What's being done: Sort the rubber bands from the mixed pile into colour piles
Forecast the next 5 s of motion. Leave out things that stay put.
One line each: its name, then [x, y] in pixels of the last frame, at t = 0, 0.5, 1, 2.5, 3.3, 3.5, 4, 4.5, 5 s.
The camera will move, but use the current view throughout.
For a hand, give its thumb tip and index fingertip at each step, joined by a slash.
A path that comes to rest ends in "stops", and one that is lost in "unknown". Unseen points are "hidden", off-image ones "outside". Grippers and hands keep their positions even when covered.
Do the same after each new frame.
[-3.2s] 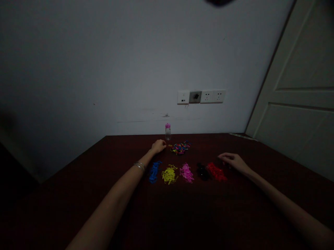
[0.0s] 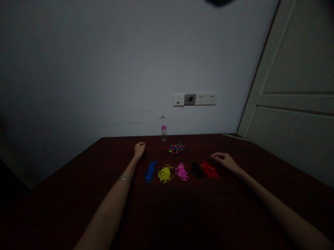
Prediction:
blue rubber band: hidden hidden hidden [190, 143] [183, 144] [178, 145] [154, 162] hidden hidden
right hand: [212, 157]/[211, 158] [212, 157]/[211, 158] [198, 150]/[197, 150] [192, 144]/[190, 141] [185, 149]/[184, 144] [180, 152]/[180, 147] [159, 163]/[153, 158] [188, 150]/[186, 146] [208, 149]/[208, 148]

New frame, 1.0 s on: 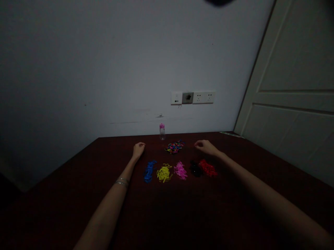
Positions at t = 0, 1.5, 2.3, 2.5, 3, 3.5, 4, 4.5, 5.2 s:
blue rubber band: hidden [188, 141] [181, 143] [176, 144] [153, 161] hidden hidden hidden hidden
left hand: [143, 146]/[146, 145] [144, 146]/[146, 145] [144, 146]/[146, 145] [144, 146]/[146, 145] [144, 146]/[146, 145] [145, 147]/[147, 146] [146, 147]/[147, 146] [162, 149]/[164, 147] [162, 148]/[164, 148]
right hand: [196, 148]/[195, 148] [190, 142]/[188, 139] [183, 148]/[182, 143] [179, 150]/[178, 145] [158, 162]/[152, 158] [186, 149]/[184, 144] [206, 146]/[206, 146] stops

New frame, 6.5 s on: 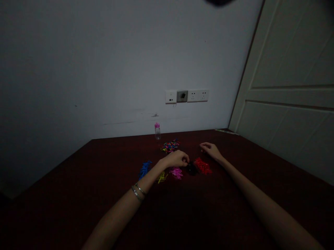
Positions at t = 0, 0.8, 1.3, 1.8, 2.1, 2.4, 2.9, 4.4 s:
left hand: [185, 164]/[189, 164] [151, 146]/[151, 149] [151, 147]/[151, 150] [151, 147]/[151, 150] [151, 147]/[151, 150] [151, 147]/[151, 150] [151, 147]/[151, 150] [161, 151]/[162, 148]
right hand: [201, 146]/[200, 146] [201, 147]/[200, 147] [190, 146]/[188, 146] [179, 149]/[178, 147] [179, 148]/[178, 148] [181, 147]/[180, 147] [181, 149]/[181, 150] [203, 150]/[202, 151]

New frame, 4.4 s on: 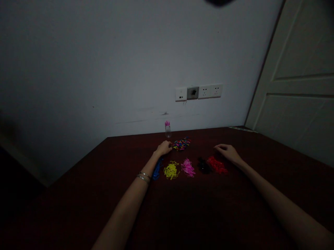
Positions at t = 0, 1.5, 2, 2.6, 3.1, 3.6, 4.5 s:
yellow rubber band: [173, 147] [173, 161] hidden hidden hidden hidden hidden
left hand: [171, 149]/[172, 146] [170, 163]/[171, 164] [163, 151]/[165, 150] [152, 143]/[153, 143] [152, 143]/[153, 144] stops
right hand: [216, 148]/[214, 149] [215, 149]/[212, 150] [214, 149]/[212, 151] [214, 149]/[212, 151] [211, 147]/[209, 148] [198, 140]/[194, 139] [191, 140]/[190, 136]

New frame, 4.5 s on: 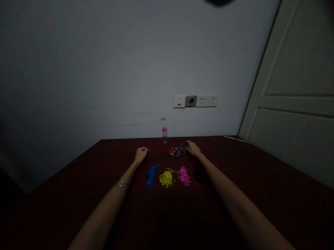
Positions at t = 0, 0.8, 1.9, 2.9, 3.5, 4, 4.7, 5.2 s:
red rubber band: [186, 144] [198, 155] hidden hidden hidden hidden hidden hidden
red rubber band: hidden hidden hidden hidden hidden [166, 150] [168, 149] [171, 135]
left hand: [147, 150]/[149, 151] [147, 150]/[149, 151] [148, 150]/[150, 149] [166, 151]/[167, 151] [167, 149]/[167, 150] [164, 150]/[164, 150] [165, 150]/[167, 151] [169, 136]/[168, 133]
right hand: [187, 147]/[186, 142] [202, 157]/[200, 150] [214, 163]/[210, 159] stops

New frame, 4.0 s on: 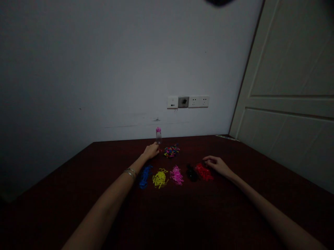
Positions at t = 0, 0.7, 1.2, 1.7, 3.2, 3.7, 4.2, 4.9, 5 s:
red rubber band: [161, 151] [162, 149] [165, 135] [182, 149] [197, 168] [198, 167] hidden hidden hidden
left hand: [159, 150]/[158, 150] [159, 150]/[162, 151] [163, 136]/[162, 133] [180, 149]/[179, 146] [156, 149]/[158, 147] [145, 150]/[147, 149] stops
right hand: [206, 162]/[203, 161] [206, 162]/[203, 160] [206, 162]/[203, 160] [206, 162]/[203, 160] [202, 170]/[197, 171] [203, 168]/[199, 171] [206, 164]/[201, 164] [188, 153]/[186, 152] [185, 153]/[182, 152]

